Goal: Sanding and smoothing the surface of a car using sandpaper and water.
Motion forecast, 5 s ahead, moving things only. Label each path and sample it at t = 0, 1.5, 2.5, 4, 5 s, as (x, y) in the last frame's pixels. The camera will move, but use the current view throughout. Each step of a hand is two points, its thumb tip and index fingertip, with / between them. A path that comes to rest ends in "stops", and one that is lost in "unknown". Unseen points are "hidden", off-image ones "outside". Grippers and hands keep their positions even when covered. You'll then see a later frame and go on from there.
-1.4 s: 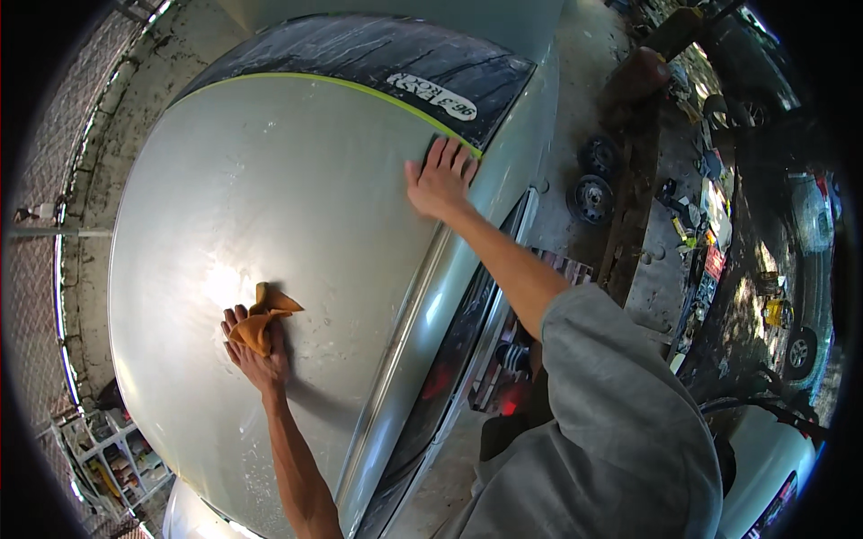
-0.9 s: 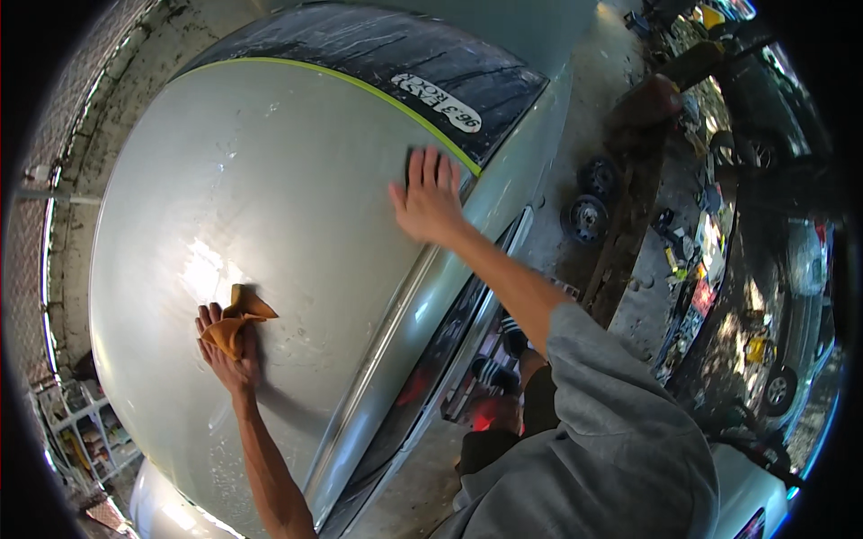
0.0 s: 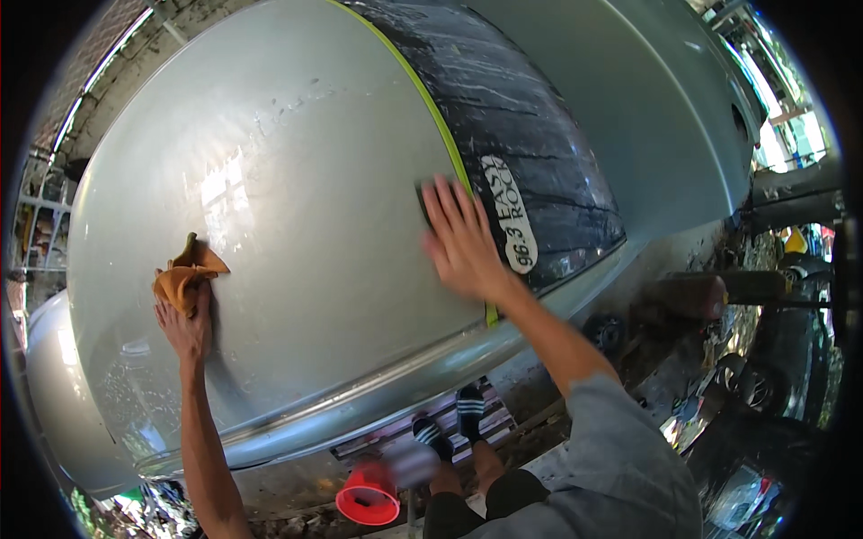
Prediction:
orange cloth: (187, 275) (201, 269) (326, 306) (160, 398) (161, 374)
dark sandpaper pad: (430, 201) (389, 216) (425, 309) (231, 384) (218, 382)
left hand: (201, 289)/(171, 271) (215, 276)/(179, 256) (316, 304)/(304, 306) (164, 394)/(149, 396) (174, 376)/(148, 382)
right hand: (424, 230)/(429, 183) (391, 227)/(378, 182) (440, 339)/(402, 333) (272, 398)/(242, 395) (249, 392)/(222, 392)

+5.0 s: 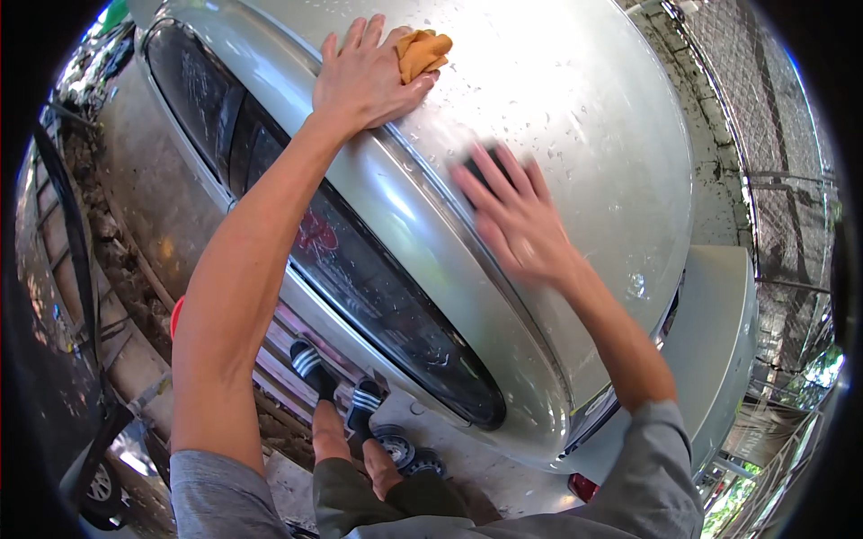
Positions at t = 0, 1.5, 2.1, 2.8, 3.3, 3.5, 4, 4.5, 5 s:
orange cloth: (422, 53) (385, 62) (512, 111) (459, 61) (465, 70) (463, 71) (456, 67) stops
dark sandpaper pad: (485, 175) (552, 180) (584, 151) (502, 122) (562, 88) (568, 89) (544, 120) (549, 133) (604, 151)
left hand: (425, 76)/(399, 25) (390, 82)/(381, 36) (507, 115)/(497, 103) (462, 82)/(453, 25) (460, 91)/(458, 33) (456, 91)/(456, 33) unknown
right hand: (482, 223)/(463, 176) (533, 196)/(550, 160) (534, 166)/(562, 144) (506, 129)/(526, 114) (533, 90)/(569, 93) (537, 90)/(571, 93) (535, 116)/(568, 115) (546, 128)/(579, 130) (577, 156)/(606, 154)

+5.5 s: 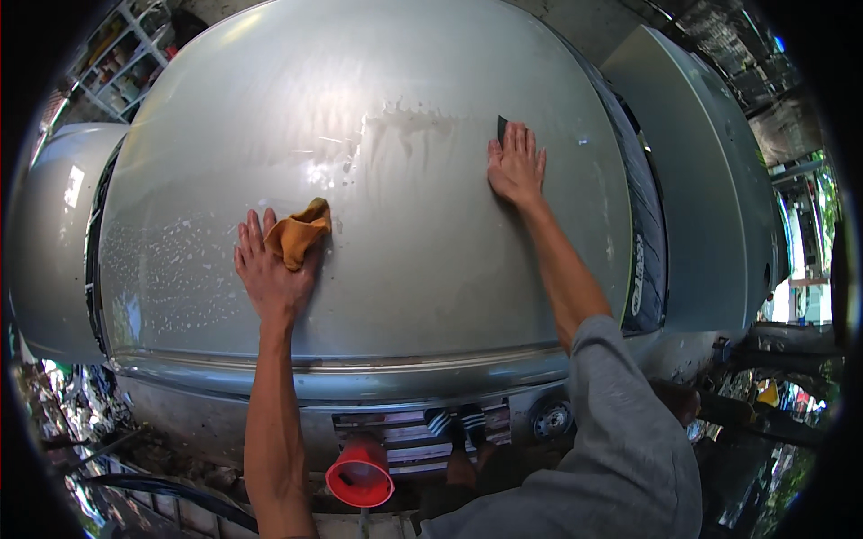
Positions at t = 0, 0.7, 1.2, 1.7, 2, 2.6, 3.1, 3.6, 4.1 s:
orange cloth: (299, 233) (305, 234) (298, 240) (306, 232) (303, 234) (298, 238) (293, 238) (291, 236) (373, 186)
dark sandpaper pad: (506, 132) (371, 166) (384, 268) (415, 133) (428, 142) (442, 192) (458, 199) (518, 153) (451, 216)
right hand: (477, 160)/(499, 135) (362, 201)/(377, 160) (375, 262)/(386, 217) (403, 172)/(419, 137) (415, 185)/(430, 149) (434, 222)/(448, 181) (452, 212)/(469, 174) (497, 184)/(517, 154) (474, 204)/(502, 177)

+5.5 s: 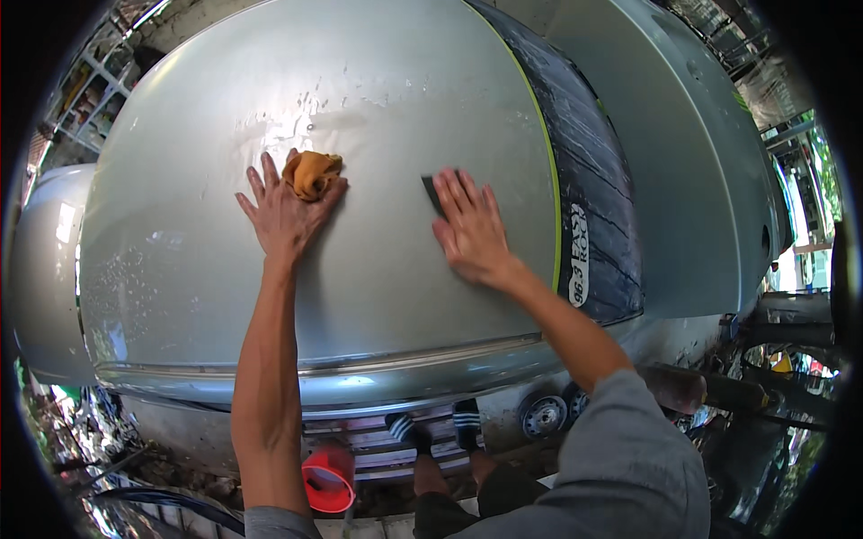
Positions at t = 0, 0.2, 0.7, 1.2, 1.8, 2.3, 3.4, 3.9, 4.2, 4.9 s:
orange cloth: (311, 174) (311, 168) (311, 170) (309, 176) (306, 182) (302, 180) (296, 183) (293, 180) (291, 179) (310, 176)
dark sandpaper pad: (437, 193) (427, 147) (406, 156) (431, 194) (456, 146) (480, 156) (528, 119) (510, 220) (499, 170) (459, 167)
right hand: (435, 203)/(440, 163) (428, 170)/(438, 131) (404, 194)/(411, 151) (421, 192)/(433, 150) (456, 166)/(465, 132) (478, 187)/(487, 154) (513, 204)/(526, 172) (504, 225)/(516, 187) (490, 204)/(504, 167) (451, 205)/(461, 165)

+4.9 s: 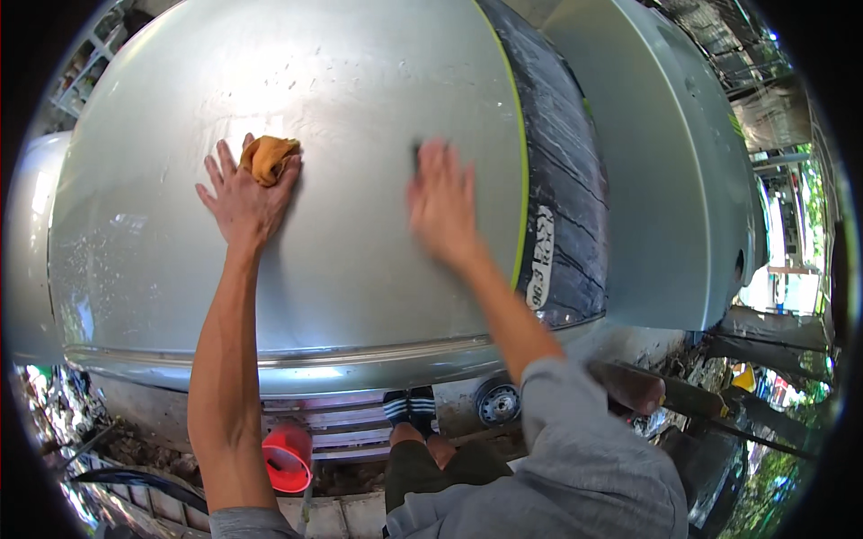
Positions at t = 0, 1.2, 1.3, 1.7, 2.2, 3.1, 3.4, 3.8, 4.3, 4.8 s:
orange cloth: (268, 158) (255, 168) (254, 165) hidden hidden (269, 145) (301, 228) (248, 295) (274, 252) (264, 293)
dark sandpaper pad: (422, 160) (456, 221) (463, 212) (491, 177) (497, 119) (366, 206) (439, 203) (348, 281) (217, 267) (276, 279)
right hand: (410, 200)/(425, 159) (446, 208)/(464, 171) unknown

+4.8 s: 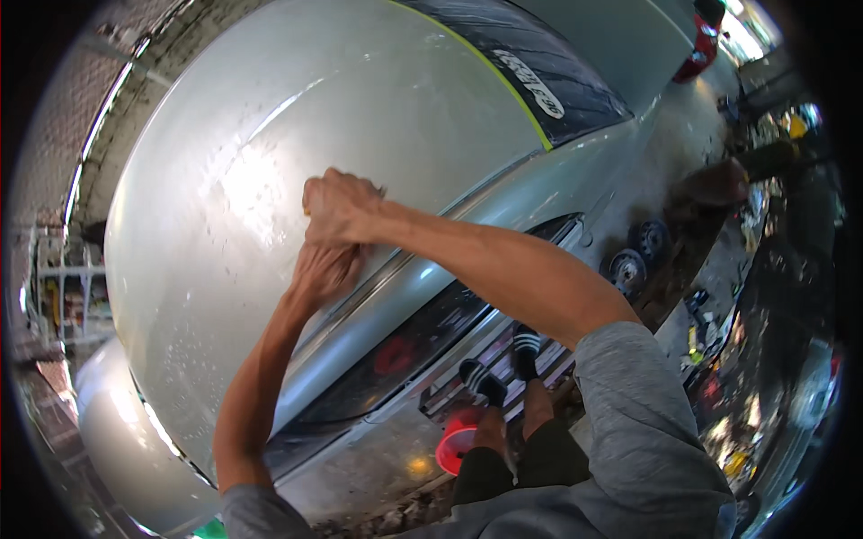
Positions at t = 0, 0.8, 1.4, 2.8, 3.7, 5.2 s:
orange cloth: (307, 210) (561, 131) (564, 132) (542, 123) (542, 122) (536, 118)
dark sandpaper pad: (328, 239) (422, 183) (498, 138) (469, 113) (440, 82) (419, 48)
left hand: (363, 243)/(370, 210) (413, 222)/(441, 194) (484, 170)/(505, 153) (474, 120)/(478, 96) (443, 87)/(444, 65) (434, 76)/(440, 55)
right hand: (315, 222)/(318, 218) (541, 131)/(554, 126) (538, 132)/(556, 128) (519, 133)/(531, 120) (516, 134)/(526, 119) (510, 132)/(519, 117)

